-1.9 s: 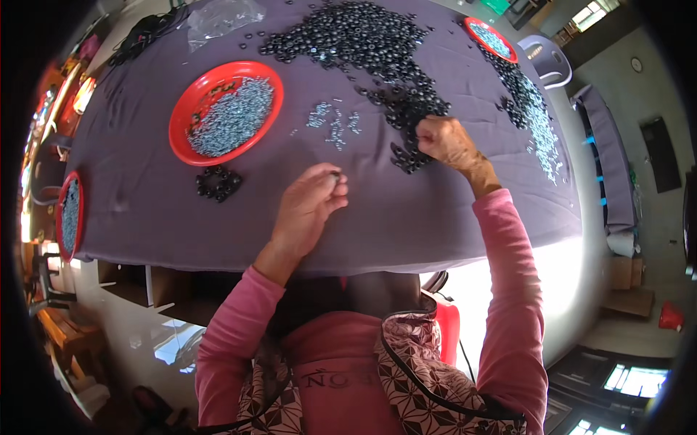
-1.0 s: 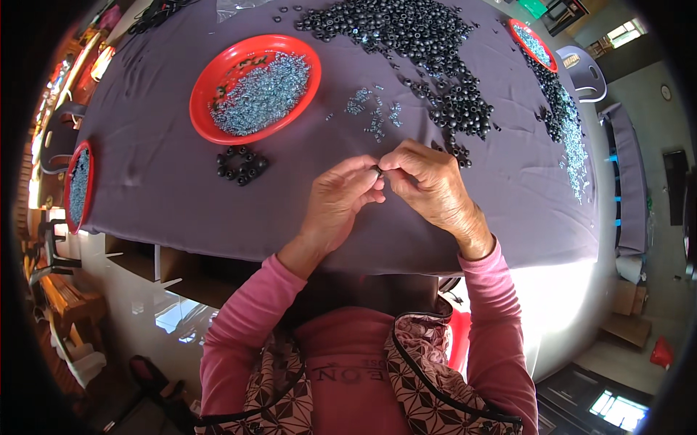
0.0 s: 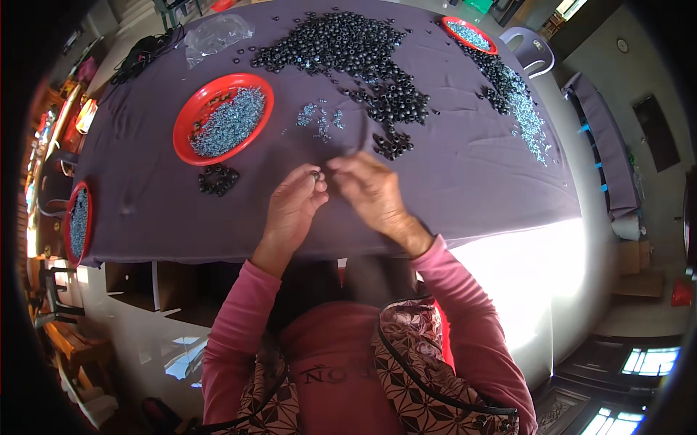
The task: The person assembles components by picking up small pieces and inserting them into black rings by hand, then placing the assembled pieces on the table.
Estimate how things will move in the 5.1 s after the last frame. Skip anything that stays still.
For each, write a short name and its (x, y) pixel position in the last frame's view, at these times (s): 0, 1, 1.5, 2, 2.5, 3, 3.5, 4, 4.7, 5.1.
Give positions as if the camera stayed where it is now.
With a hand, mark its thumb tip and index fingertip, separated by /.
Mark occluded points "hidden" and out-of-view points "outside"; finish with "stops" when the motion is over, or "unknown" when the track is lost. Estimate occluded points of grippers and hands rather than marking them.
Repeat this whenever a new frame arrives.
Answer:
black plastic ring: (316, 175) (322, 174) (325, 171) (329, 169) (334, 171) (334, 174) (322, 171) (331, 169) (337, 172) hidden
small black plastic insert: hidden hidden (358, 148) (339, 161) (336, 166) (330, 171) (323, 168) (332, 167) (339, 171) hidden
left hand: (311, 177)/(317, 169) (318, 174)/(325, 168) (320, 172)/(328, 165) (321, 172)/(330, 164) (326, 174)/(332, 163) (327, 176)/(332, 167) (322, 175)/(324, 164) (326, 176)/(329, 164) (334, 179)/(335, 166) (336, 181)/(336, 165)
right hand: (343, 173)/(337, 168) (411, 132)/(407, 129) (361, 148)/(355, 142) (343, 159)/(338, 156) (342, 161)/(337, 158) (334, 168)/(332, 163) (329, 168)/(326, 162) (350, 142)/(339, 151) (341, 161)/(334, 175) (335, 165)/(332, 176)

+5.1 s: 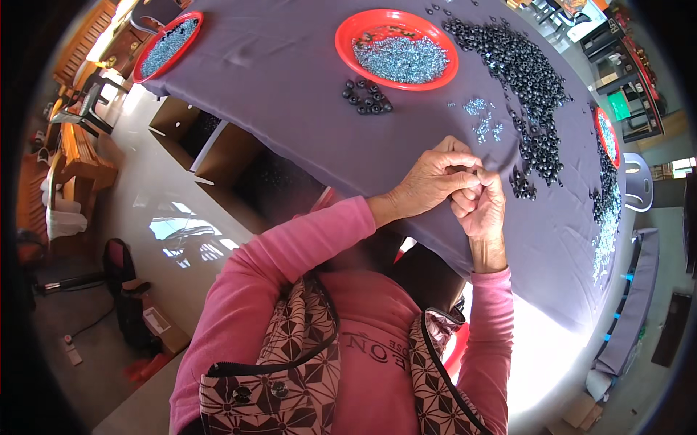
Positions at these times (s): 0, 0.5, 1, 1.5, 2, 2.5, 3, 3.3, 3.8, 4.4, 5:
black plastic ring: hidden hidden hidden (529, 199) (477, 179) (469, 185) (459, 165) (447, 146) (453, 149) stops
left hand: (474, 181)/(481, 168) (365, 91)/(369, 82) (410, 114)/(413, 99) (460, 182)/(468, 176) (469, 166)/(477, 162) (462, 173)/(473, 173) (455, 162)/(463, 160) (444, 145)/(452, 142) (448, 147)/(457, 145) (448, 148)/(456, 147) (451, 150)/(460, 150)
right hand: (483, 168)/(472, 174) (505, 198)/(504, 211) (541, 209)/(543, 204) (531, 202)/(536, 194) (475, 183)/(482, 171) (460, 190)/(467, 173) (535, 198)/(535, 195) (513, 172)/(511, 168) (503, 138)/(502, 135) (498, 139)/(498, 137) (505, 143)/(505, 140)

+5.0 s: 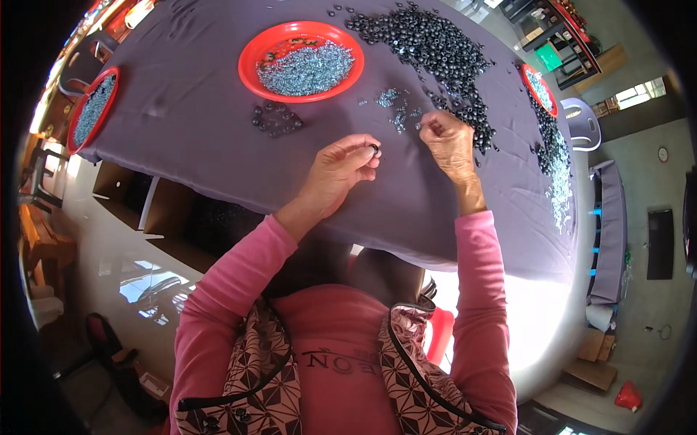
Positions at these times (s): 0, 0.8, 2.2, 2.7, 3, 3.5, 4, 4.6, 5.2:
small silver metal piece: (418, 126) (407, 135) (396, 131) (398, 130) (397, 131) stops
left hand: (369, 150)/(379, 147) (400, 148)/(401, 128) (392, 131)/(397, 128) (393, 131)/(395, 129) (389, 128)/(394, 126) (393, 139)/(399, 124) (387, 133)/(388, 120) (388, 132)/(387, 117) (393, 134)/(393, 117)
right hand: (427, 126)/(426, 124) (412, 137)/(409, 135) (403, 131)/(395, 131) (406, 131)/(399, 140) (408, 129)/(402, 138) (407, 135)/(402, 141) (401, 133)/(395, 138) (410, 129)/(398, 143) (397, 132)/(390, 143)

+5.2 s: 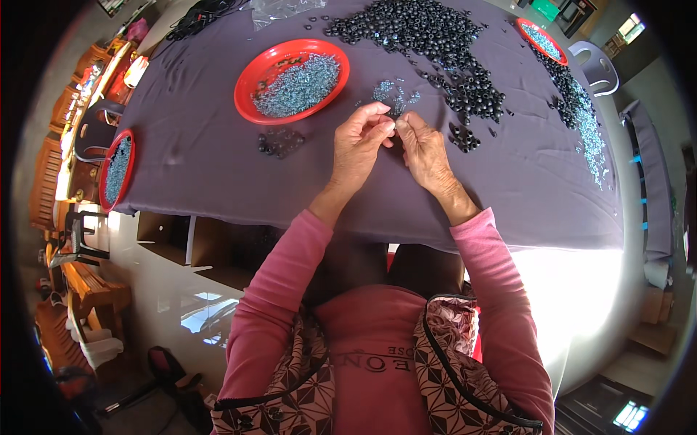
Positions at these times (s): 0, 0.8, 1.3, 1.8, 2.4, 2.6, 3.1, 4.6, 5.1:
black plastic ring: hidden (390, 132) (385, 137) (380, 143) (385, 145) (389, 148) (385, 149) (395, 141) (374, 131)
left hand: (393, 125)/(389, 107) (378, 118)/(374, 107) (365, 123)/(364, 110) (356, 138)/(365, 134) (374, 138)/(382, 140) (379, 144)/(384, 143) (379, 144)/(385, 137) (387, 141)/(393, 134) (394, 120)/(396, 114)
right hand: (398, 121)/(395, 133) (424, 114)/(424, 113) (400, 135)/(402, 121) (386, 148)/(383, 133) (383, 152)/(385, 138) (387, 154)/(387, 140) (384, 157)/(386, 142) (412, 128)/(407, 126) (400, 114)/(398, 108)

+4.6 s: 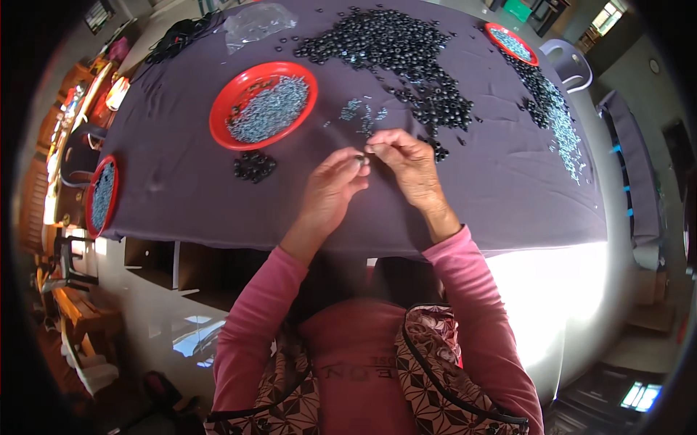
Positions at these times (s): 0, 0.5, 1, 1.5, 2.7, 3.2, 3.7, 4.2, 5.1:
black plastic ring: (362, 160) (340, 152) (315, 144) (288, 163) (345, 162) (373, 150) (380, 157) (387, 162) (345, 162)
left hand: (354, 160)/(360, 153) (361, 139)/(363, 133) (309, 139)/(313, 135) (282, 161)/(286, 154) (341, 163)/(346, 154) (374, 153)/(373, 144) (378, 160)/(376, 151) (386, 166)/(385, 157) (341, 162)/(345, 156)
right hand: (377, 146)/(372, 144) (366, 132)/(363, 127) (421, 283)/(417, 287) (364, 262)/(369, 253) (397, 184)/(390, 197) (406, 116)/(376, 116) (403, 115)/(369, 118) (413, 105)/(368, 117) (466, 143)/(467, 137)

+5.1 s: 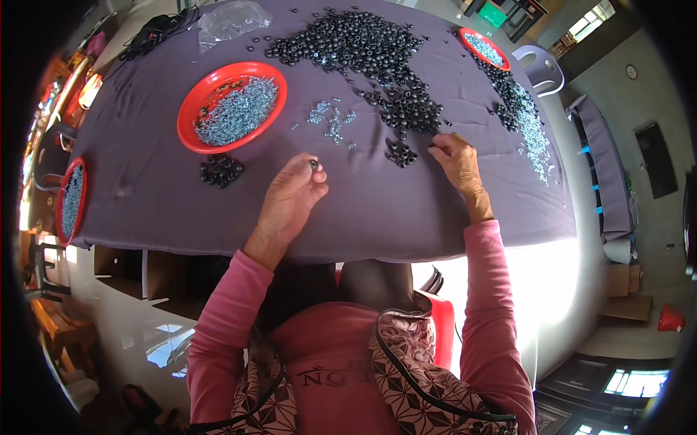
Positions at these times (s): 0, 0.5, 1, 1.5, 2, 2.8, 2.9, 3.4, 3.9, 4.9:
small black plastic insert: (432, 145) (391, 148) (328, 157) (325, 159) (325, 158) (326, 158) (322, 160) hidden hidden hidden
left hand: (309, 166)/(314, 159) (313, 166)/(318, 160) (316, 166)/(321, 160) (318, 167)/(320, 159) (317, 166)/(318, 154) (319, 165)/(326, 156) (315, 166)/(324, 154) (330, 172)/(337, 163) (229, 161)/(227, 151) (314, 195)/(314, 182)
right hand: (435, 145)/(436, 140) (440, 145)/(438, 141) (331, 160)/(326, 150) (329, 163)/(324, 154) (327, 162)/(324, 151) (336, 139)/(328, 168) (328, 143)/(322, 170) (328, 155)/(337, 173) (321, 165)/(330, 179) (357, 135)/(368, 170)

